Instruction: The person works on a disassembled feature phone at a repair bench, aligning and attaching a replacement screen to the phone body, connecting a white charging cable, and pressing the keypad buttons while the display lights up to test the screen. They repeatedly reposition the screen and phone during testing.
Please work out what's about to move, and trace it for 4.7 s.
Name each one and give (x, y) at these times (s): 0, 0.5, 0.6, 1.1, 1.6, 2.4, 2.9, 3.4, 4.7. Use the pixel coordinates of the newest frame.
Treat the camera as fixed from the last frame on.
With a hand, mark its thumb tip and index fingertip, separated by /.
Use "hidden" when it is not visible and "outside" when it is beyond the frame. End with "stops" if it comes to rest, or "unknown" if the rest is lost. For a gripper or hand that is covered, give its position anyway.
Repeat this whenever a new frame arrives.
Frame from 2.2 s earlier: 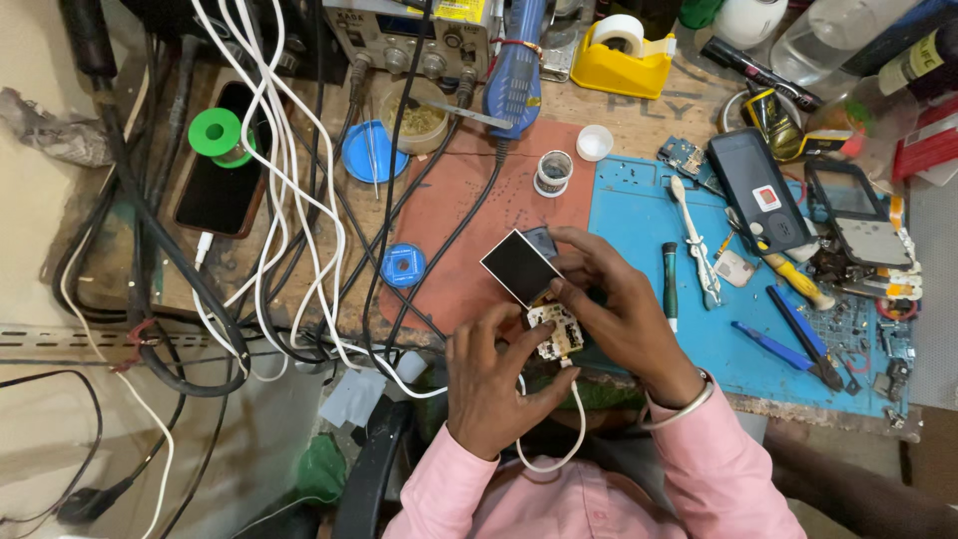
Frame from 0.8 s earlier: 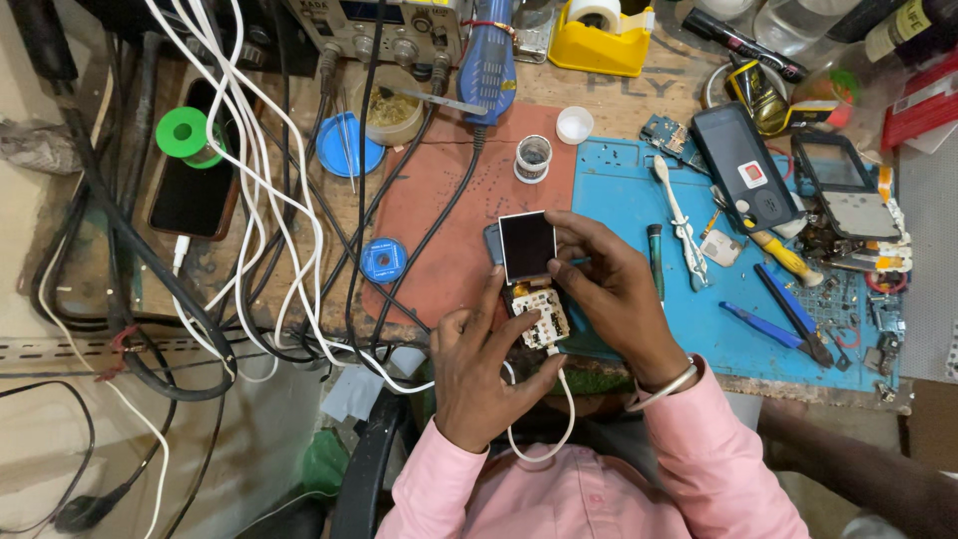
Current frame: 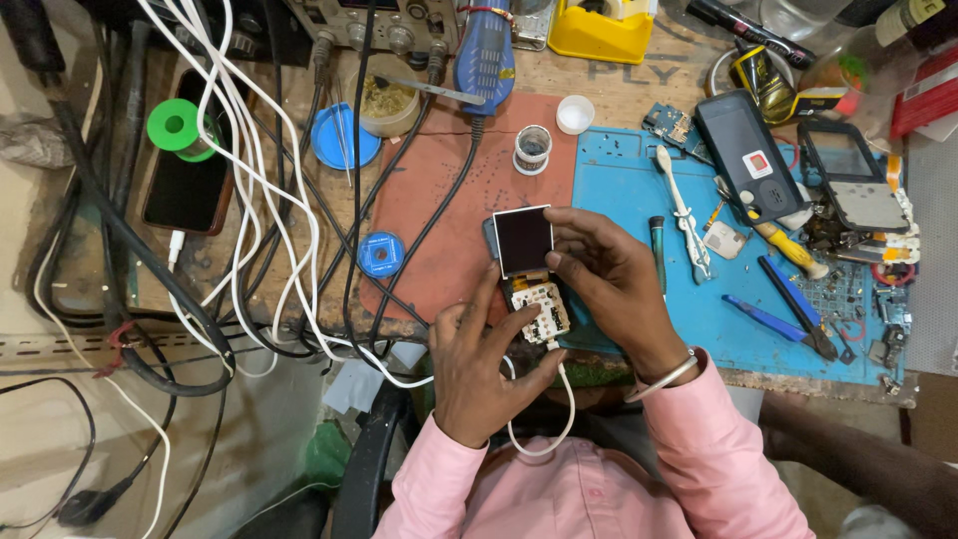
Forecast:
left hand: (557, 356)/(533, 309) (559, 356)/(534, 310) (557, 356)/(533, 311) (558, 355)/(534, 310) (559, 354)/(533, 309) (557, 355)/(525, 294) (523, 309)/(474, 241) (524, 284)/(502, 229) (521, 284)/(496, 222)
right hand: (552, 263)/(551, 215) (536, 288)/(540, 213) (536, 285)/(543, 207) (538, 279)/(528, 223) (536, 280)/(528, 221) (541, 271)/(535, 214) (540, 270)/(541, 209) (541, 266)/(542, 211) (554, 252)/(558, 198)

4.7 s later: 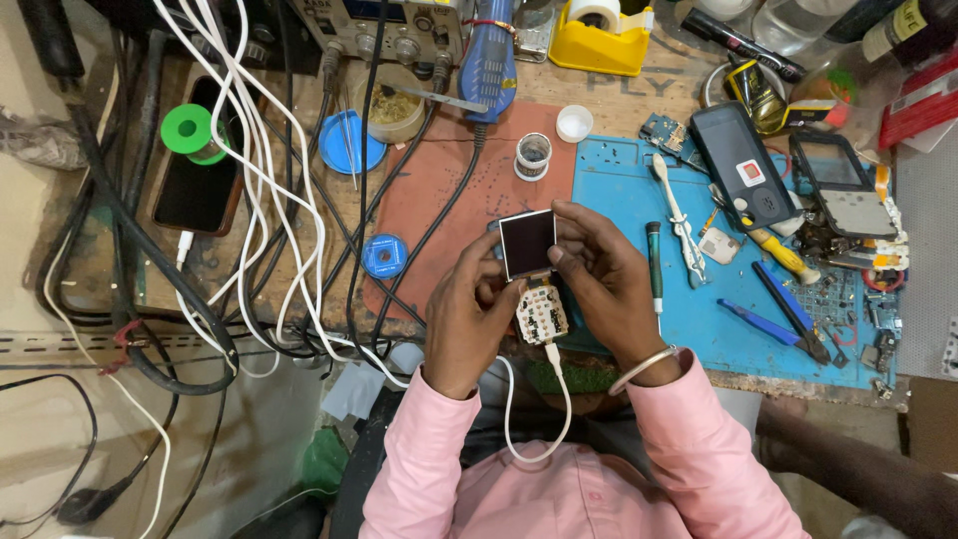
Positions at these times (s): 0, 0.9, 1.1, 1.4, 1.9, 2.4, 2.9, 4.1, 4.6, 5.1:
left hand: (521, 288)/(497, 227) (513, 294)/(487, 221) (513, 297)/(487, 221) (517, 293)/(485, 218) (517, 297)/(481, 218) (515, 293)/(485, 221) (518, 291)/(491, 221) (514, 268)/(505, 248) (511, 282)/(492, 231) (514, 302)/(478, 214)

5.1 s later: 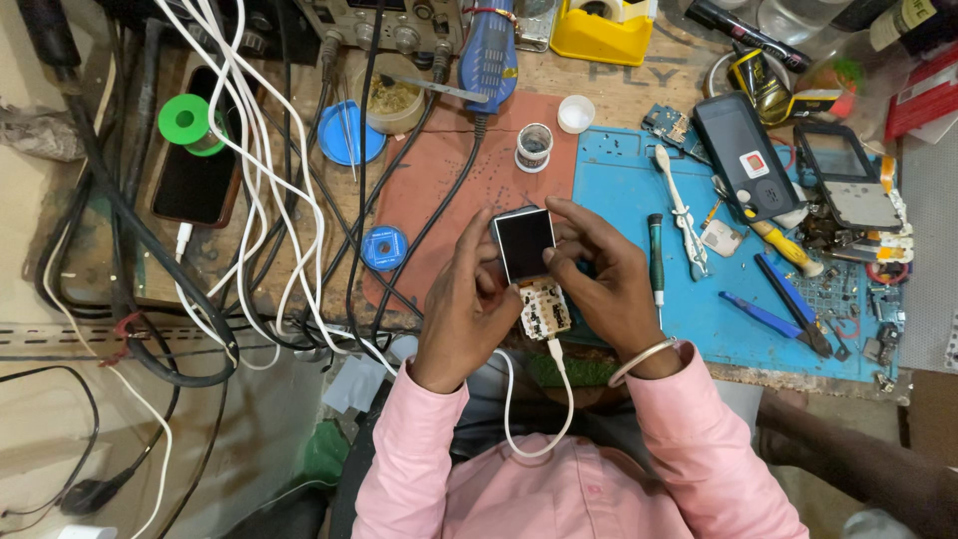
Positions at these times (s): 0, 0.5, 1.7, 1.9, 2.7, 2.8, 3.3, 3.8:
right hand: (548, 261)/(551, 203) (550, 257)/(552, 201) (582, 333)/(564, 303) (581, 330)/(563, 302) (572, 328)/(561, 299) stops

